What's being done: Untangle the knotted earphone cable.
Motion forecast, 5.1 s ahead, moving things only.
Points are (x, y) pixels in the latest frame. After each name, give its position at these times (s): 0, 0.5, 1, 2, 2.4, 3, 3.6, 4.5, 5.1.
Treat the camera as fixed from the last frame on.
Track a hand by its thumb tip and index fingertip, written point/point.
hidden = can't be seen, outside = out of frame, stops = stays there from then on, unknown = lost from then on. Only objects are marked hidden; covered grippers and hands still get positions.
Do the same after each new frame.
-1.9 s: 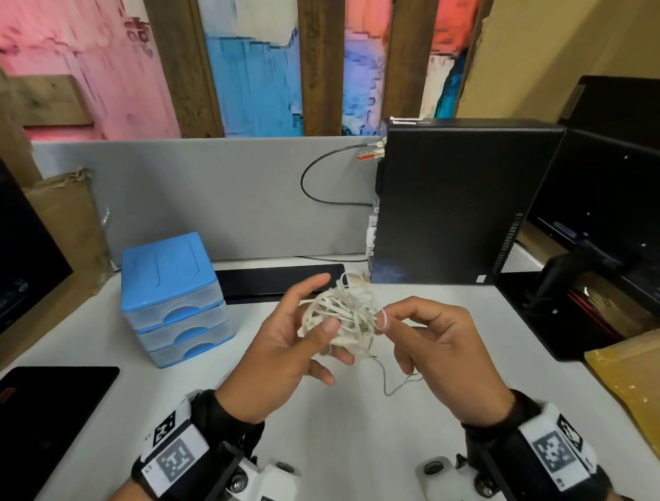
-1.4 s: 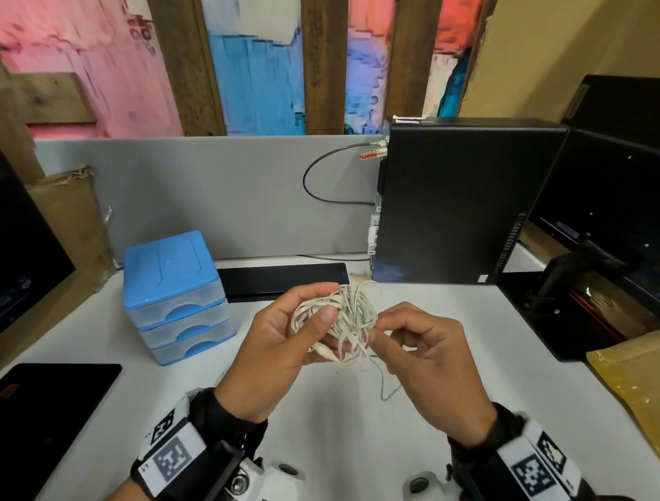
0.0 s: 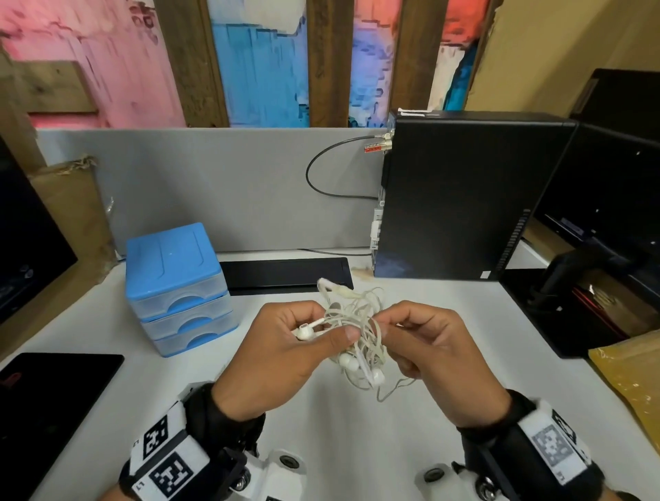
tangled white earphones: (353, 331) (346, 320) (339, 323) (333, 336) (296, 331) (319, 309) (327, 322) (331, 328) (343, 345)
left hand: (357, 331)/(352, 338) (349, 326)/(335, 325) (346, 332)/(339, 330) (324, 345)/(324, 345) (296, 335)/(291, 340) (335, 327)/(322, 315) (327, 334)/(328, 318) (339, 334)/(334, 323) (350, 334)/(349, 319)
right hand: (369, 337)/(373, 340) (373, 325)/(384, 299) (374, 336)/(364, 308) (430, 290)/(433, 280) (475, 248)/(481, 278) (380, 359)/(380, 324) (360, 359)/(367, 355) (359, 358)/(356, 357) (380, 324)/(380, 334)

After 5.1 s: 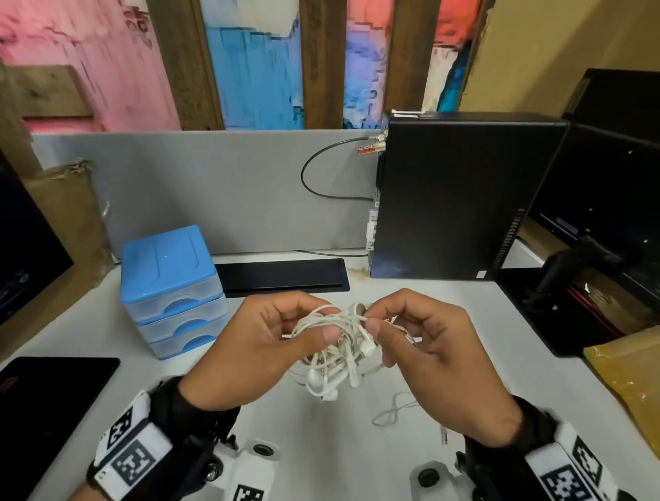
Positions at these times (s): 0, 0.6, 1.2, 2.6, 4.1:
tangled white earphones: (334, 346) (327, 375) (332, 374) (320, 360) (323, 359)
left hand: (341, 335)/(340, 320) (340, 355)/(354, 347) (343, 365)/(353, 320) (320, 305)/(343, 301) (322, 336)/(329, 333)
right hand: (371, 324)/(371, 334) (370, 329)/(363, 338) (369, 335)/(372, 349) (362, 340)/(349, 350) (349, 341)/(338, 347)

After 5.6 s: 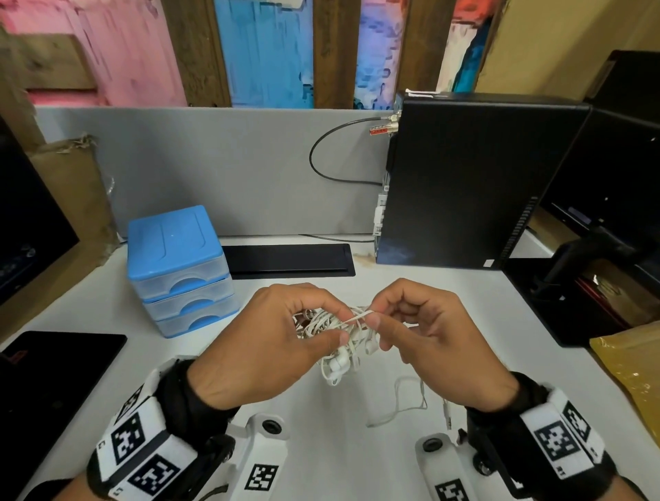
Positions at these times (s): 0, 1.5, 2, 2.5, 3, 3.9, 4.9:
tangled white earphones: (338, 337) (350, 308) (341, 324) (343, 321) (343, 314) (337, 310) (337, 296)
left hand: (351, 334)/(359, 322) (339, 297)/(346, 272) (349, 287)/(349, 263) (333, 311)/(347, 284) (332, 297)/(342, 274) (323, 287)/(351, 303) (331, 309)/(348, 298)
right hand: (369, 319)/(372, 324) (362, 321)/(358, 297) (360, 322)/(356, 298) (378, 309)/(365, 295) (399, 292)/(367, 291) (372, 317)/(357, 324) (380, 314)/(353, 296)

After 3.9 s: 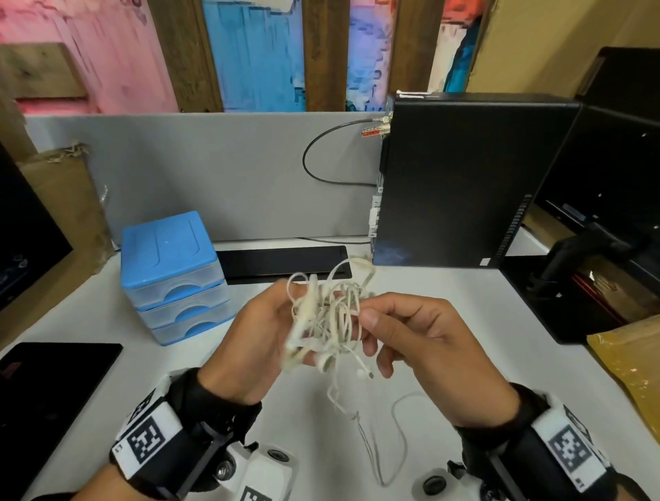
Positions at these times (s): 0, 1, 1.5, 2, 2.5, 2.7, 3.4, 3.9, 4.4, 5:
tangled white earphones: (330, 315) (330, 301) (330, 295) (325, 291) (325, 289) (326, 285) (333, 284) (337, 284) (358, 302) (346, 296)
left hand: (316, 292)/(345, 308) (324, 314)/(341, 302) (328, 301)/(338, 290) (318, 287)/(338, 281) (319, 284)/(344, 277) (316, 281)/(343, 271) (308, 267)/(356, 265) (330, 290)/(354, 271) (353, 315)/(367, 281) (347, 313)/(355, 282)
right hand: (365, 322)/(351, 329) (373, 318)/(346, 301) (358, 324)/(372, 316) (368, 315)/(371, 297) (373, 310)/(367, 295) (374, 305)/(378, 301) (342, 341)/(343, 342) (405, 292)/(391, 317) (392, 328)/(393, 320) (357, 326)/(364, 297)

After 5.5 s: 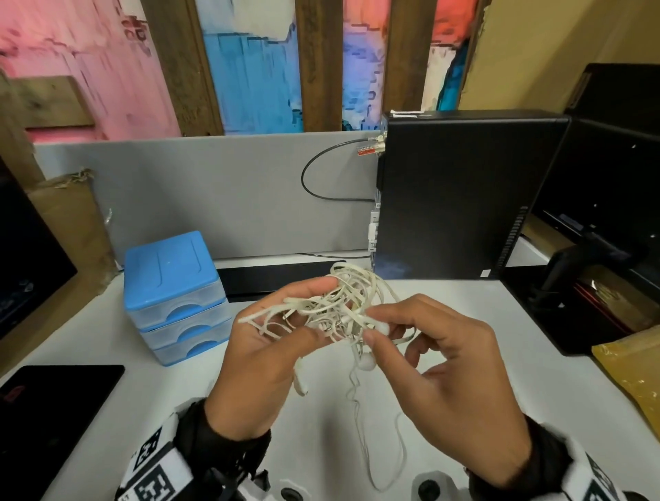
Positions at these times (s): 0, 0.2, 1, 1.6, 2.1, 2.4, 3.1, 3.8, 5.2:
tangled white earphones: (340, 308) (337, 310) (341, 322) (349, 319) (346, 319) (349, 335) (347, 332) (350, 344) (366, 335)
left hand: (328, 339)/(340, 290) (332, 319)/(334, 287) (357, 357)/(352, 298) (353, 345)/(364, 292) (340, 316)/(346, 302) (338, 321)/(355, 317) (349, 340)/(346, 326) (357, 347)/(360, 337) (371, 364)/(369, 294)
right hand: (369, 336)/(362, 325) (369, 334)/(360, 320) (374, 327)/(381, 322) (366, 336)/(355, 334) (381, 328)/(374, 331) (358, 341)/(373, 320) (358, 352)/(351, 352) (368, 345)/(377, 372) (387, 309)/(366, 316)

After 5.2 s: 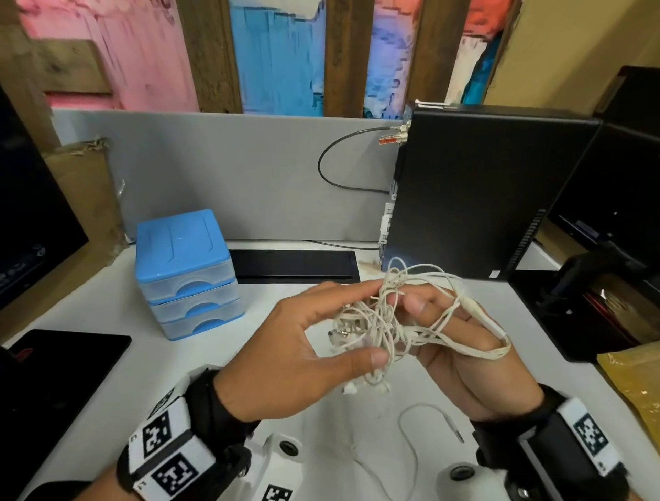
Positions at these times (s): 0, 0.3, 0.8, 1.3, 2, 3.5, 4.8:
tangled white earphones: (384, 322) (379, 330) (372, 328) (366, 333) (359, 367) (349, 381) (354, 375)
left hand: (386, 352)/(388, 282) (365, 333)/(373, 276) (360, 324)/(376, 296) (361, 315)/(368, 305) (370, 338)/(376, 346) (379, 360)/(376, 362) (363, 355)/(377, 342)
right hand: (409, 298)/(385, 304) (392, 308)/(371, 300) (397, 310)/(393, 321) (392, 323)/(398, 312) (378, 342)/(374, 340) (416, 301)/(413, 306) (375, 338)/(377, 346)

